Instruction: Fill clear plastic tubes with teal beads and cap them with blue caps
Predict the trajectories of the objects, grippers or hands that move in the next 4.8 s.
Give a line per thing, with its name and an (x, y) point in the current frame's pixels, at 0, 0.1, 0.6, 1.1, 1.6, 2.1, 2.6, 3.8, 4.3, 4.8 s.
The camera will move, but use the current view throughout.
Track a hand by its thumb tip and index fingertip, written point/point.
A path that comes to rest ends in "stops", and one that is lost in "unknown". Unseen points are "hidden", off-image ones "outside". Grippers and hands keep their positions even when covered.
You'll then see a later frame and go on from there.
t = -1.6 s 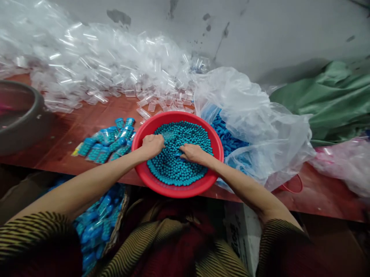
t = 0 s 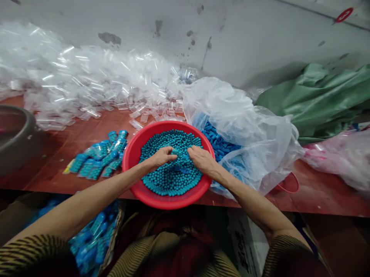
clear plastic bead tube: (175, 154) (176, 155) (174, 156) (173, 158) (172, 157) (170, 158) (172, 156) (117, 136) (112, 135) (112, 135)
left hand: (179, 158)/(176, 156) (180, 159)/(177, 157) (178, 162)/(175, 162) (176, 163)/(174, 161) (175, 161)/(175, 150) (172, 159)/(173, 153) (174, 160)/(174, 151) (124, 140)/(123, 132) (163, 148)/(158, 151) (175, 148)/(173, 146)
right hand: (191, 155)/(188, 156) (185, 158)/(182, 154) (178, 158)/(174, 153) (179, 158)/(173, 155) (176, 156)/(175, 160) (175, 161)/(170, 160) (177, 156)/(174, 143) (178, 165)/(178, 159) (174, 170)/(175, 163) (181, 171)/(183, 168)

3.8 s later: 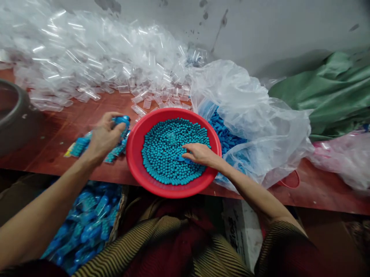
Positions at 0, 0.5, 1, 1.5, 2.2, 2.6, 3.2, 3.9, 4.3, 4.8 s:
clear plastic bead tube: (171, 138) (170, 139) (176, 139) (183, 137) (181, 135) (172, 146) (173, 148) (173, 148) (169, 150) (175, 147)
small blue cap: hidden hidden hidden hidden hidden (195, 142) (178, 145) (175, 146) (171, 148) (175, 144)
left hand: (128, 125)/(126, 117) (168, 137)/(162, 140) (179, 137)/(177, 136) (188, 136)/(186, 135) (184, 137)/(180, 136) (180, 143)/(177, 140) (180, 151)/(177, 144) (177, 152)/(177, 140) (174, 154)/(173, 146) (180, 152)/(179, 138)
right hand: (183, 155)/(182, 149) (178, 160)/(178, 153) (185, 161)/(186, 158) (187, 162)/(187, 159) (191, 158)/(189, 154) (191, 148)/(187, 139) (180, 150)/(174, 142) (179, 149)/(179, 153) (180, 155)/(175, 153) (170, 165)/(173, 137)

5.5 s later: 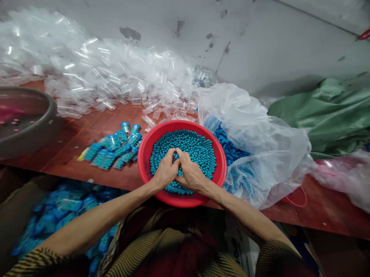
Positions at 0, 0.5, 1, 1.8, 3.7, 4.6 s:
clear plastic bead tube: (176, 157) (118, 129) hidden hidden hidden hidden
bunch of filled, capped tubes: (113, 149) (118, 148) (123, 150) (78, 187) hidden hidden
left hand: (181, 159)/(183, 155) (116, 130)/(118, 124) (133, 130)/(133, 127) (70, 186)/(79, 179) (129, 169)/(129, 154) (153, 159)/(147, 147)
right hand: (171, 175)/(175, 150) (136, 152)/(129, 127) (142, 154)/(134, 135) (86, 197)/(71, 192) unknown

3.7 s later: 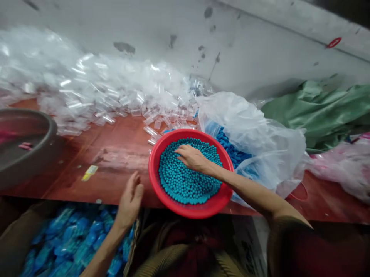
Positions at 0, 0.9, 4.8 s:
red plastic basin of teal beads: (191, 173) (190, 165) (191, 164)
handful of empty clear tubes: hidden (157, 139) (149, 138)
left hand: (140, 183)/(137, 168) (162, 170)/(153, 158) (146, 120)/(147, 120)

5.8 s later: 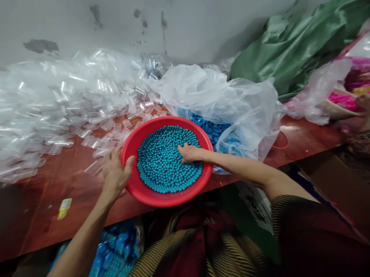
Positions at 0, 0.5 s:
left hand: (132, 157)/(123, 146) (140, 159)/(130, 150)
right hand: (182, 164)/(180, 148) (187, 185)/(188, 188)

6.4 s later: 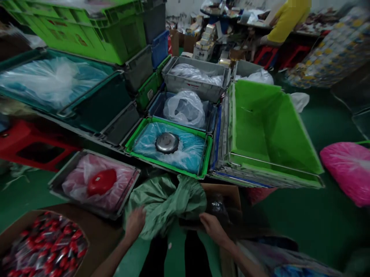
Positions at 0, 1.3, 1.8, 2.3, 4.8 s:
steel bowl: (167, 142) hidden (163, 143) (162, 143) (179, 148)
clear plastic bag of teal beads: (169, 148) (169, 148) (169, 148) (169, 148) (164, 166)

